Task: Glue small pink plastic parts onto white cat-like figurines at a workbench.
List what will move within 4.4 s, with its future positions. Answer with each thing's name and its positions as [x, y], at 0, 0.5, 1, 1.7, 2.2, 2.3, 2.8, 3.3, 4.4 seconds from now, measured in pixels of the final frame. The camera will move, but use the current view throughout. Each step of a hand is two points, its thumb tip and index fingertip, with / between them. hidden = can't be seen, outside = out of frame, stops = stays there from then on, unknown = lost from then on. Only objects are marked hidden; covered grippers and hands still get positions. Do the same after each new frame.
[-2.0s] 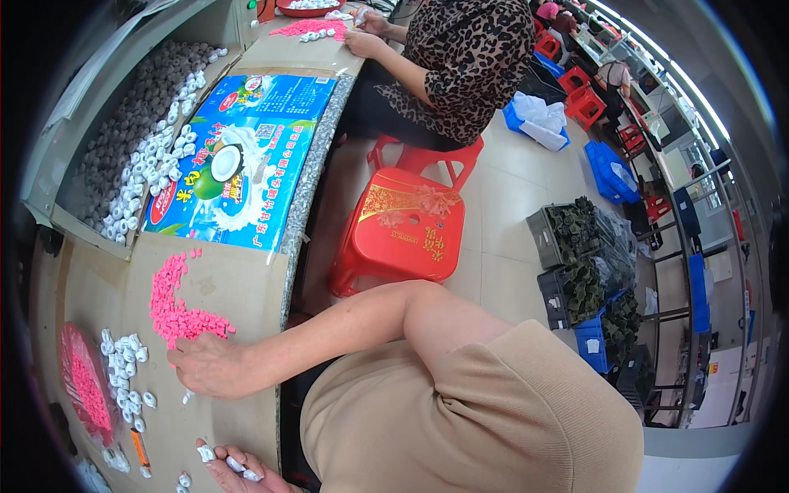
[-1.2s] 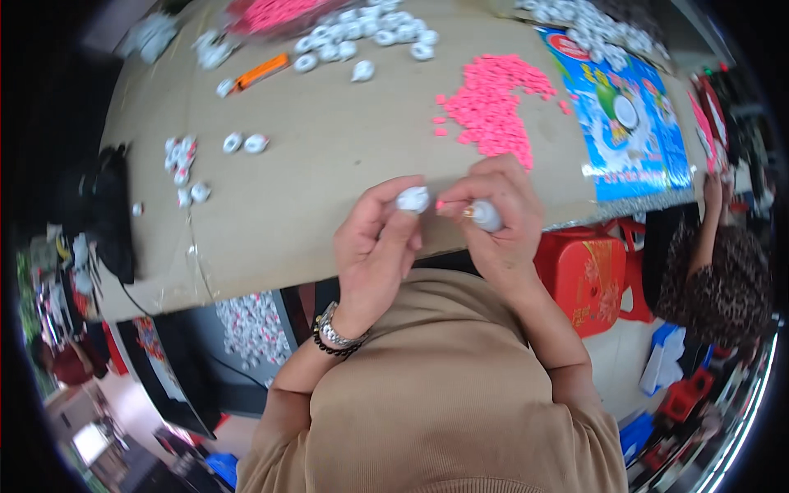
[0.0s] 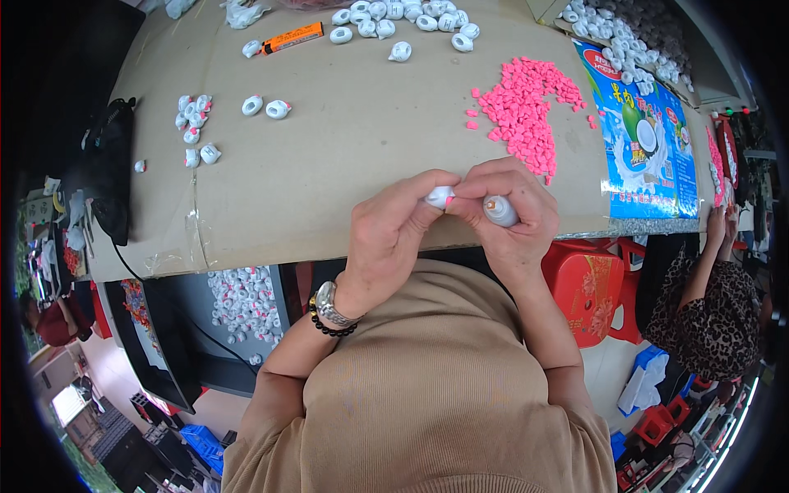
small glue bottle: [499, 211] [493, 216] [497, 196] [503, 176] [538, 193] [534, 204] [521, 212] [511, 207] [534, 127]
white cat figurine: [439, 196] [426, 196] [356, 151] [287, 128] stops
white cat figurine: hidden hidden hidden [388, 175] [418, 177] [419, 181] [423, 186] [426, 190] [409, 188]
white cat figurine: hidden hidden hidden [358, 223] [387, 235] [394, 237] [396, 242] [397, 244] [384, 247]
left hand: [438, 206]/[447, 180] [428, 205]/[436, 182] [363, 162]/[358, 145] [371, 171]/[400, 152] [401, 175]/[427, 159] [403, 179]/[429, 162] [412, 184]/[427, 163] [414, 189]/[432, 167] [395, 193]/[410, 168]
right hand: [450, 203]/[464, 187] [448, 203]/[452, 190] [455, 198]/[458, 175] [484, 187]/[502, 136] [526, 202]/[549, 176] [528, 215]/[550, 187] [506, 222]/[530, 204] [499, 219]/[521, 198] [507, 136]/[523, 115]

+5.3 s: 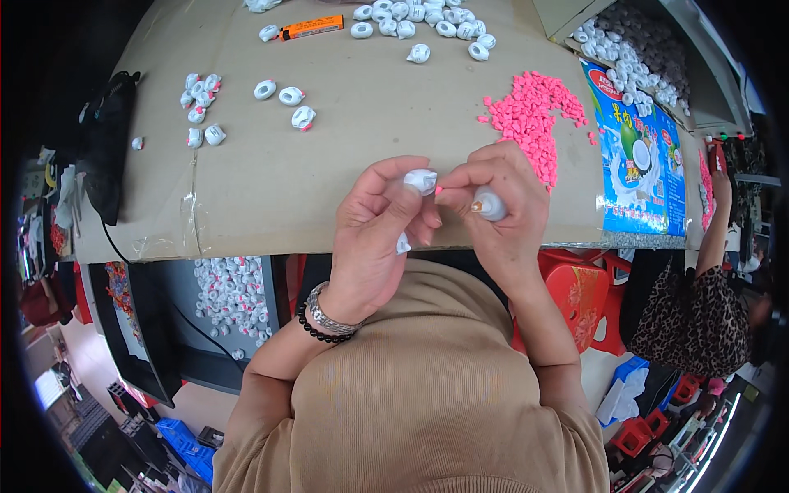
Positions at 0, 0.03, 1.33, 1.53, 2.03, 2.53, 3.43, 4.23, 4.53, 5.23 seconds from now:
small glue bottle: [489, 203] [487, 205] [489, 210] [487, 207] [486, 199] [513, 177] [530, 220] [519, 216] [520, 216] [549, 132]
white cat figurine: [420, 181] [422, 183] [421, 191] [421, 189] [288, 128] [283, 117] stops
white cat figurine: [402, 243] [403, 243] hidden hidden hidden [407, 175] [432, 190] [434, 194] [429, 190] [416, 186]
left hand: [413, 186]/[425, 165] [415, 188]/[426, 166] [421, 200]/[434, 177] [424, 199]/[435, 178] [297, 126]/[293, 106] [403, 179]/[425, 153] [421, 186]/[438, 162] [426, 193]/[442, 168] [424, 194]/[437, 166] [411, 192]/[422, 165]
right hand: [452, 190]/[459, 178] [449, 192]/[455, 180] [443, 201]/[451, 187] [444, 200]/[449, 187] [445, 203]/[451, 182] [498, 184]/[511, 141] [527, 234]/[544, 217] [510, 225]/[529, 211] [512, 225]/[530, 211] [522, 141]/[536, 127]

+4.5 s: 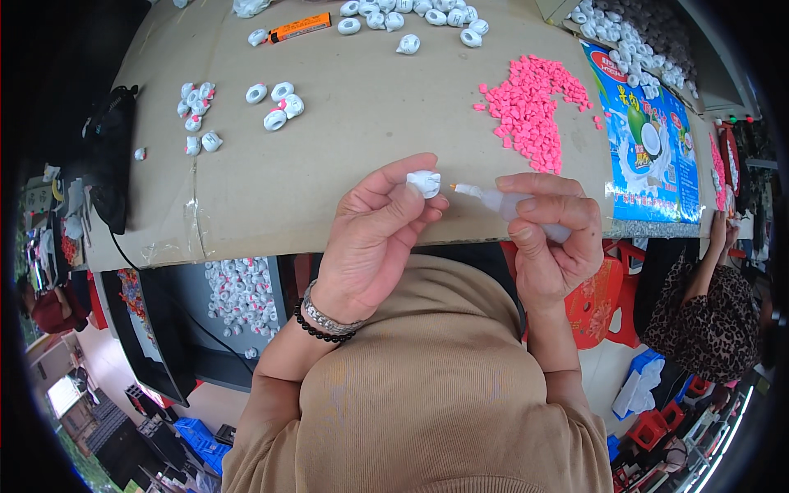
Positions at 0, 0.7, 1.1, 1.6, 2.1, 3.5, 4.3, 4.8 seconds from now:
small glue bottle: [517, 207] [548, 116] [491, 105] [491, 105] [492, 119] [476, 200] [506, 182] [528, 187]
white cat figurine: [423, 184] [410, 181] [402, 187] [389, 183] [395, 174] [409, 178] [263, 128] [205, 115]
handful of white cat figurines: hidden hidden hidden hidden hidden [370, 10] [370, 10] [377, 57]
small pink plastic part: hidden hidden hidden [473, 109] hidden [419, 187] hidden hidden
left hand: [416, 188]/[430, 158] [403, 187]/[416, 158] [394, 190]/[410, 163] [382, 187]/[397, 157] [387, 178]/[402, 154] [410, 187]/[421, 160] [272, 89]/[257, 58] [426, 39]/[380, 4]
right hand: [508, 217]/[527, 202] [520, 128]/[535, 112] [495, 109]/[499, 98] [490, 106]/[483, 101] [478, 122]/[482, 114] [427, 189]/[436, 172] [458, 175]/[469, 155] [482, 179]/[495, 165]

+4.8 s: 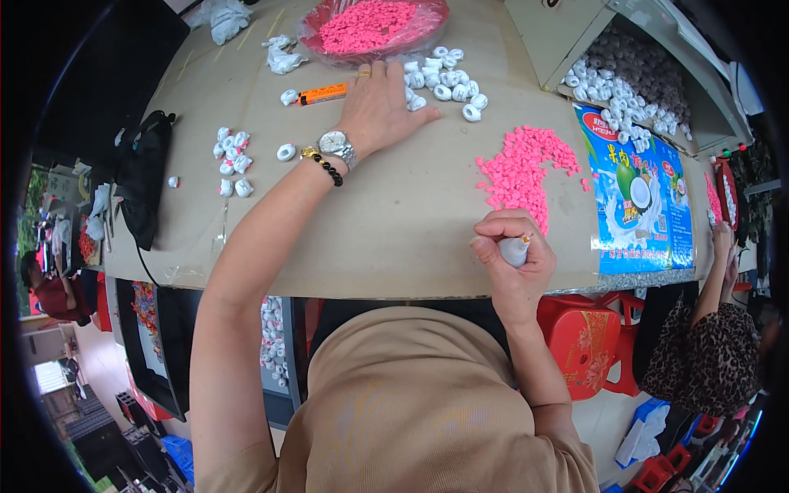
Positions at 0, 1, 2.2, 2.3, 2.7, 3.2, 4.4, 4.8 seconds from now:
small glue bottle: [513, 250] [512, 246] [506, 246] [511, 249] [504, 264] [496, 263] [495, 261] [549, 227]
white cat figurine: hidden [430, 209] [426, 238] [421, 236] [419, 234] [421, 237] [417, 235] [410, 235]
handful of white cat figurines: [390, 134] [400, 249] [398, 284] [398, 283] [399, 283] [399, 284] [398, 283] [393, 279]
left hand: [434, 111]/[396, 76] [401, 201]/[440, 183] [403, 230]/[436, 232] [397, 230]/[431, 230] [397, 230]/[427, 222] [400, 233]/[431, 223] [402, 237]/[422, 221] [394, 232]/[419, 221]
right hand: [474, 243]/[484, 232] [472, 245]/[481, 223] [488, 258]/[494, 222] [490, 265]/[500, 232] [489, 269]/[505, 248] [486, 267]/[498, 250] [488, 267]/[497, 251] [522, 233]/[547, 205]

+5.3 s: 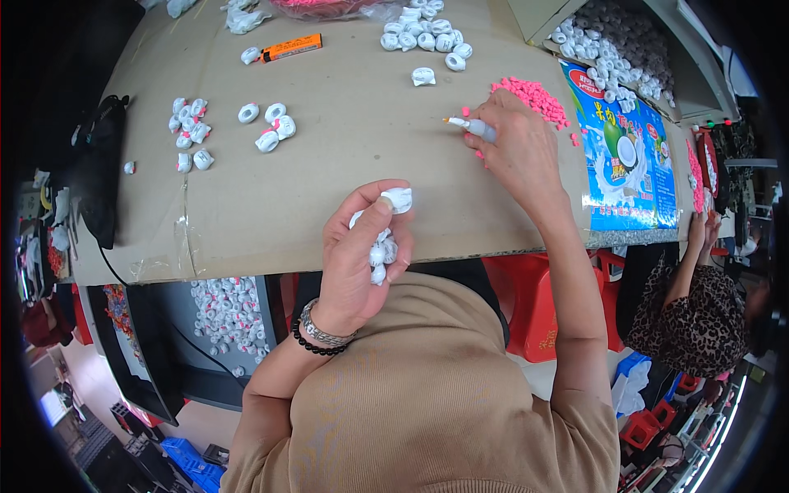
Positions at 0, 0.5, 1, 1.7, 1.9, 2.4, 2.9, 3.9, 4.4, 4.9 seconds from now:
small glue bottle: [482, 129] [499, 165] [474, 200] [467, 204] [466, 202] [471, 212] [474, 192] [511, 192] [537, 215] [511, 223]
white cat figurine: [396, 200] [399, 191] [405, 194] [412, 208] [407, 202] [407, 211] [282, 129] [284, 147] stops
handful of white cat figurines: [380, 249] [384, 246] [378, 236] [379, 239] [371, 232] [376, 239] [267, 162] [391, 238] [396, 243] [397, 233]
small pink plastic part: hidden [461, 171] [423, 202] [424, 211] [419, 206] [418, 215] hidden hidden hidden hidden
left hand: [381, 200]/[403, 187] [381, 191]/[406, 178] [397, 206]/[408, 181] [411, 221]/[412, 187] [397, 216]/[401, 189] [402, 219]/[407, 191] [288, 143]/[282, 130] [390, 182]/[425, 171] [409, 204]/[425, 179] [416, 208]/[425, 184]
right hand: [479, 134]/[480, 123] [464, 171]/[464, 160] [420, 210]/[436, 197] [429, 204]/[443, 197] [420, 209]/[430, 188] [419, 210]/[429, 204] [430, 198]/[439, 179] [501, 201]/[525, 170] [548, 223]/[560, 199] [499, 241]/[529, 222]

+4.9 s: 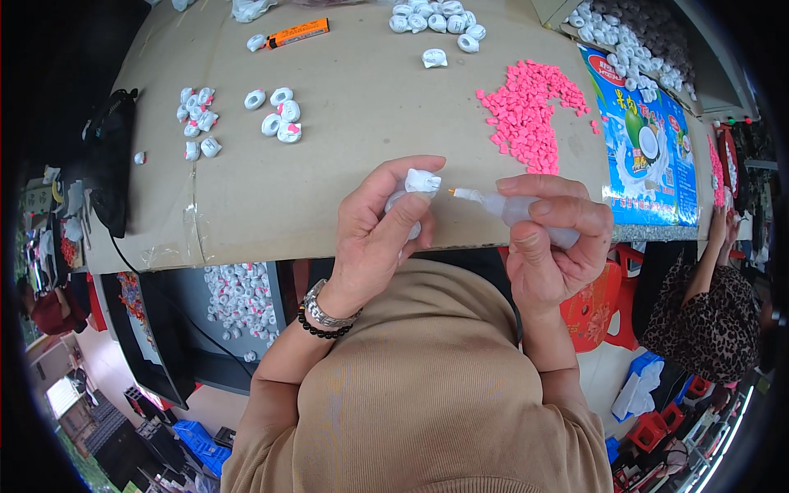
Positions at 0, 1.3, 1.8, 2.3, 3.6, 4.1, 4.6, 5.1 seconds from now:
small glue bottle: [525, 212] [575, 170] [548, 134] [507, 148] [492, 187] [496, 195] [488, 177] [501, 169]
white cat figurine: [423, 182] [412, 181] [402, 183] [405, 184] [424, 195] [424, 197] [313, 140] [304, 114]
handful of white cat figurines: [406, 219] [400, 230] [392, 240] [394, 239] [397, 208] [388, 207] [378, 206] [369, 205]
small pink plastic part: hidden hidden hidden hidden [438, 198] [440, 195] [323, 137] [309, 116]
left hand: [426, 194]/[436, 169] [412, 191]/[425, 168] [393, 184]/[417, 164] [400, 189]/[414, 171] [428, 204]/[425, 179] [434, 203]/[427, 177] [317, 154]/[312, 131] [372, 174]/[394, 146]
right hand: [512, 232]/[545, 212] [563, 178]/[593, 158] [520, 135]/[531, 118] [501, 146]/[504, 135] [437, 198]/[450, 185] [436, 194]/[452, 186] [440, 187]/[450, 166] [478, 178]/[492, 129]

